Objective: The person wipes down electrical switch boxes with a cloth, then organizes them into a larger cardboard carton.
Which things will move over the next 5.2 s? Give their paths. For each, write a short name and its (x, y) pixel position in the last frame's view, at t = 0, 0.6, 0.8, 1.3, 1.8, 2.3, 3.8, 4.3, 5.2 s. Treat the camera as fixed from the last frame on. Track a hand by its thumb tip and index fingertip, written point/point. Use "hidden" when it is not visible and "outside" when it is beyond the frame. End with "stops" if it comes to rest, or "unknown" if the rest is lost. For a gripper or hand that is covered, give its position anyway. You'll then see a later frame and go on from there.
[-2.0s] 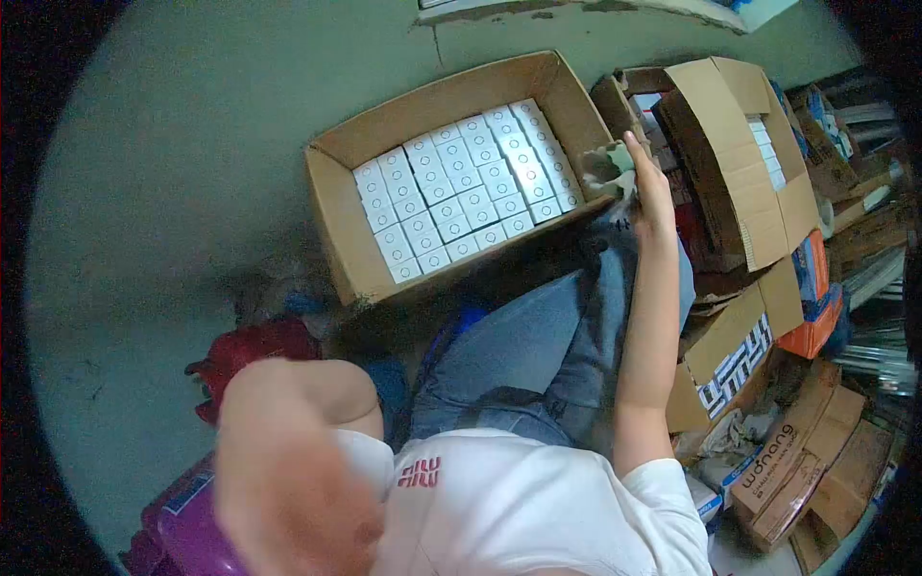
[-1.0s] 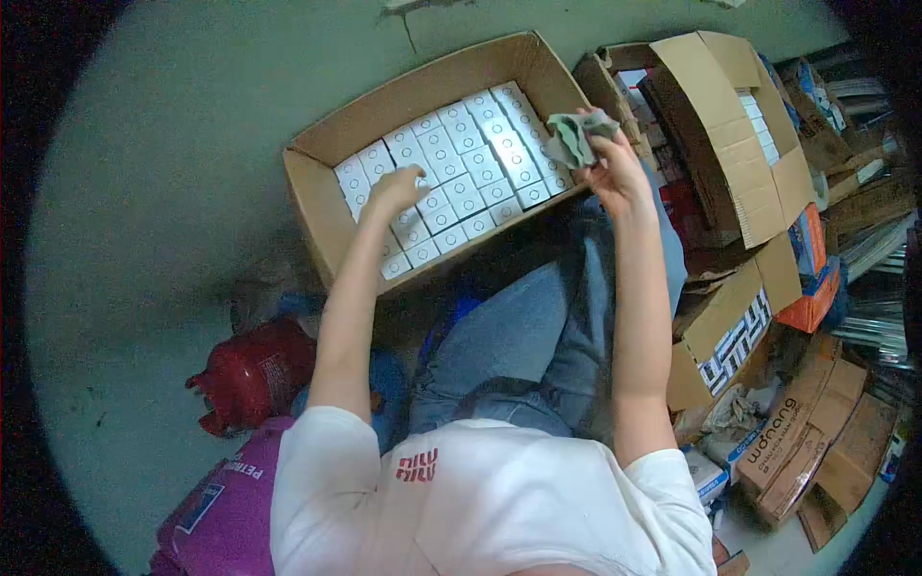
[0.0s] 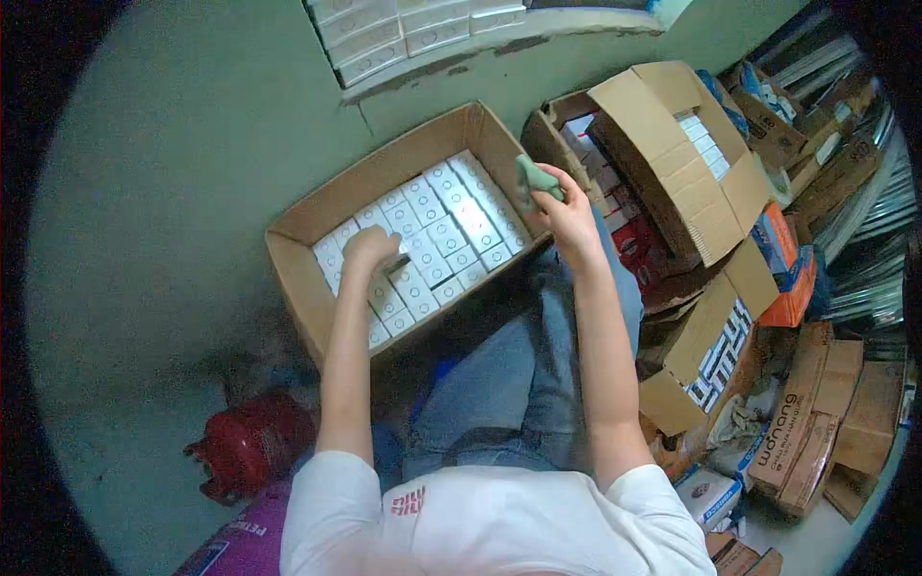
green cleaning cloth: (536, 179) (582, 164) (586, 171) (548, 168) (536, 180) (563, 141) (557, 154) (522, 167) (557, 128)
white electrical switch box: (389, 256) (559, 112) (548, 129) (536, 134) (548, 144) (552, 152) (559, 132) (547, 126) (552, 132)
left hand: (393, 238)/(381, 245) (548, 156)/(528, 151) (545, 174)/(520, 165) (539, 190)/(520, 170) (546, 201)/(527, 171) (551, 198)/(536, 164) (540, 191)/(530, 167) (531, 190)/(522, 169) (530, 190)/(526, 158)
right hand: (535, 195)/(534, 170) (577, 166)/(589, 153) (586, 177)/(599, 154) (553, 180)/(554, 160) (542, 191)/(544, 166) (563, 154)/(571, 137) (548, 166)/(559, 148) (526, 183)/(529, 160) (563, 145)/(571, 123)

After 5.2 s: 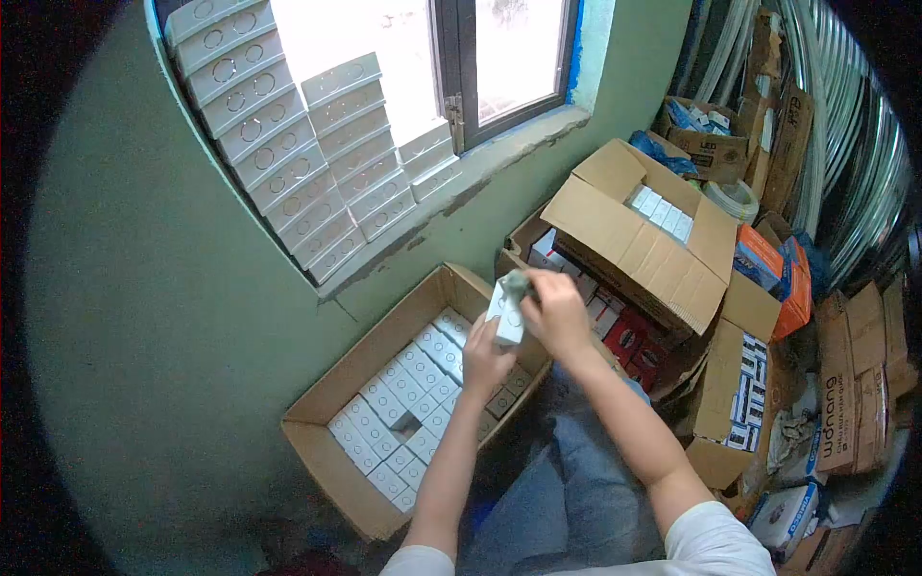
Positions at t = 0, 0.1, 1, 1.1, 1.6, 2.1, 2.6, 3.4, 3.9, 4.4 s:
green cleaning cloth: (516, 284) (533, 272) (526, 282) (512, 302) (524, 296) (527, 288) (502, 304) (499, 314) (476, 336) (501, 317)
white electrical switch box: (506, 312) (518, 315) (511, 313) (506, 306) (521, 327) (508, 320) (488, 311) (479, 337) (474, 331) (480, 339)
left hand: (512, 342)/(499, 315) (522, 348)/(511, 320) (519, 346)/(506, 321) (517, 342)/(505, 321) (530, 351)/(516, 325) (509, 333)/(502, 311) (480, 326)/(487, 315) (434, 327)/(460, 343) (441, 321)/(465, 340) (444, 329)/(463, 340)
right hand: (527, 298)/(527, 274) (541, 286)/(545, 265) (537, 304)/(532, 279) (526, 321)/(520, 296) (539, 308)/(533, 283) (537, 303)/(534, 278) (510, 318)/(507, 293) (497, 333)/(502, 313) (477, 351)/(479, 327) (495, 333)/(503, 313)

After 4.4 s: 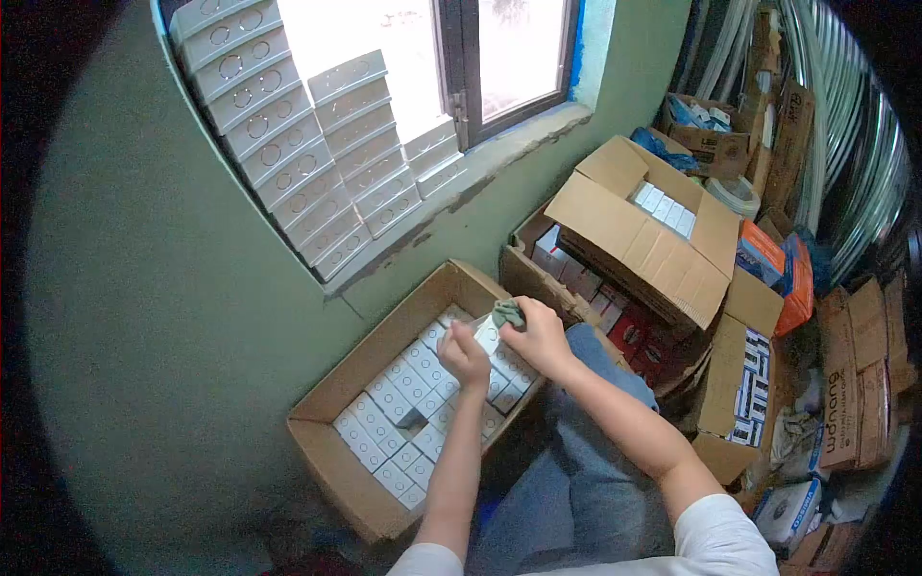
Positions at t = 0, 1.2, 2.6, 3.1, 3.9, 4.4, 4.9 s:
green cleaning cloth: (507, 312) (508, 291) (514, 298) (528, 303) (493, 333) (507, 312) (516, 298)
white electrical switch box: (487, 334) (490, 324) (515, 288) (517, 303) (505, 320) (488, 328) (491, 327)
left hand: (451, 324)/(470, 335) (483, 318)/(482, 302) (497, 314)/(504, 320) (490, 316)/(504, 322) (449, 324)/(477, 338) (434, 325)/(466, 337) (438, 317)/(474, 331)
right hand: (501, 328)/(510, 308) (510, 305)/(512, 281) (519, 316)/(518, 291) (528, 321)/(532, 300) (500, 346)/(498, 330) (509, 326)/(506, 308) (519, 313)/(522, 291)

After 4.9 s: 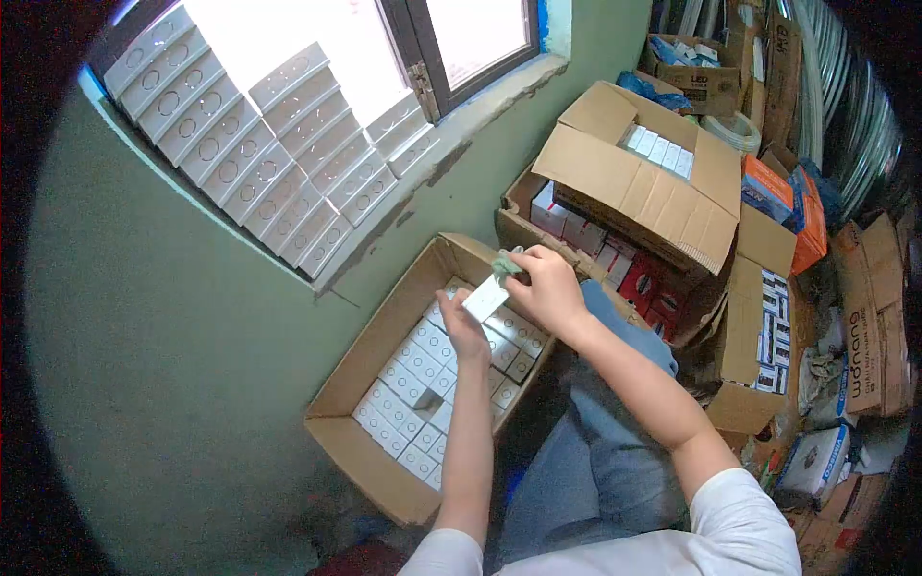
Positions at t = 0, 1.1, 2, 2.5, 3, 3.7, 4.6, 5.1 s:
green cleaning cloth: (506, 265) (491, 286) (488, 308) (498, 282) (505, 276) (497, 300) (488, 328) (505, 303)
left hand: (430, 295)/(468, 305) (462, 300)/(476, 302) (435, 299)/(462, 303) (430, 289)/(474, 273) (455, 282)/(486, 264) (468, 278)/(488, 263) (460, 277)/(484, 263) (447, 283)/(473, 265)
right hand: (510, 280)/(511, 257) (498, 308)/(495, 284) (495, 326)/(492, 301) (504, 296)/(501, 272) (511, 288)/(510, 266) (514, 305)/(493, 277) (511, 329)/(487, 317) (518, 304)/(503, 290)

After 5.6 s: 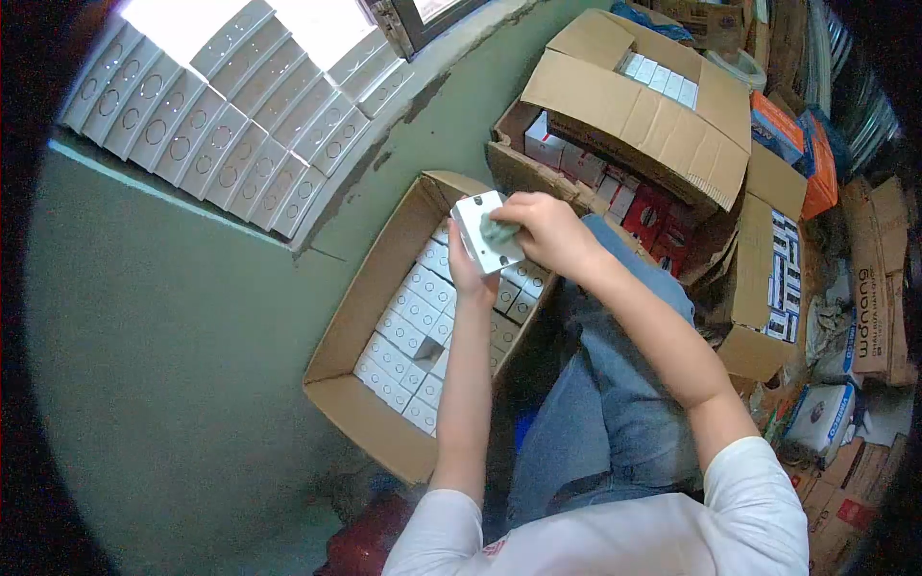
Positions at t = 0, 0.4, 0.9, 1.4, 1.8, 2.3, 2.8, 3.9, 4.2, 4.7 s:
green cleaning cloth: (498, 230) (500, 205) (506, 251) (499, 266) (507, 252) (494, 242) (502, 221) (483, 268) (491, 228) (488, 214)
white electrical switch box: (486, 233) (492, 236) (487, 235) (491, 236) (487, 239) (490, 242) (497, 245) (484, 227) (469, 236) (503, 251)
left hand: (446, 223)/(473, 200) (454, 217)/(479, 192) (454, 216)/(476, 193) (459, 218)/(483, 197) (457, 217)/(479, 196) (457, 218)/(478, 197) (463, 219)/(485, 199) (452, 221)/(478, 204) (438, 224)/(449, 200) (467, 226)/(459, 203)
right hand: (520, 236)/(497, 217) (524, 217)/(503, 195) (528, 253)/(506, 239) (523, 267)/(497, 257) (532, 257)/(505, 239) (519, 243)/(493, 222) (525, 230)/(502, 205) (509, 269)/(477, 259) (500, 243)/(492, 208) (494, 221)/(502, 192)

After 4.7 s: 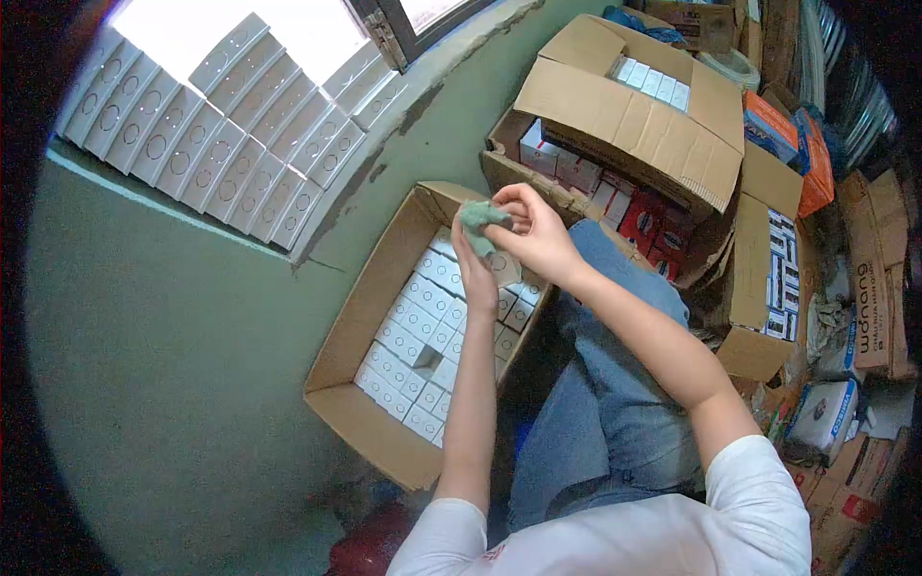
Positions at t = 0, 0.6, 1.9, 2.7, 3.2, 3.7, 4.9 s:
green cleaning cloth: (481, 223) (473, 223) (531, 280) (524, 294) (524, 290) (509, 267) (525, 276)
white electrical switch box: (497, 259) (504, 231) (521, 240) (522, 246) (515, 251) (502, 251) (492, 254)
left hand: (461, 235)/(454, 213) (474, 235)/(475, 215) (519, 284)/(521, 276) (514, 305)/(521, 279) (521, 305)/(529, 280) (506, 290)/(503, 259) (507, 297)/(526, 267)
right hand: (487, 230)/(494, 202) (490, 239)/(491, 203) (504, 205)/(498, 229) (523, 198)/(502, 215) (513, 204)/(482, 221) (515, 197)/(475, 224) (510, 212)/(489, 240)

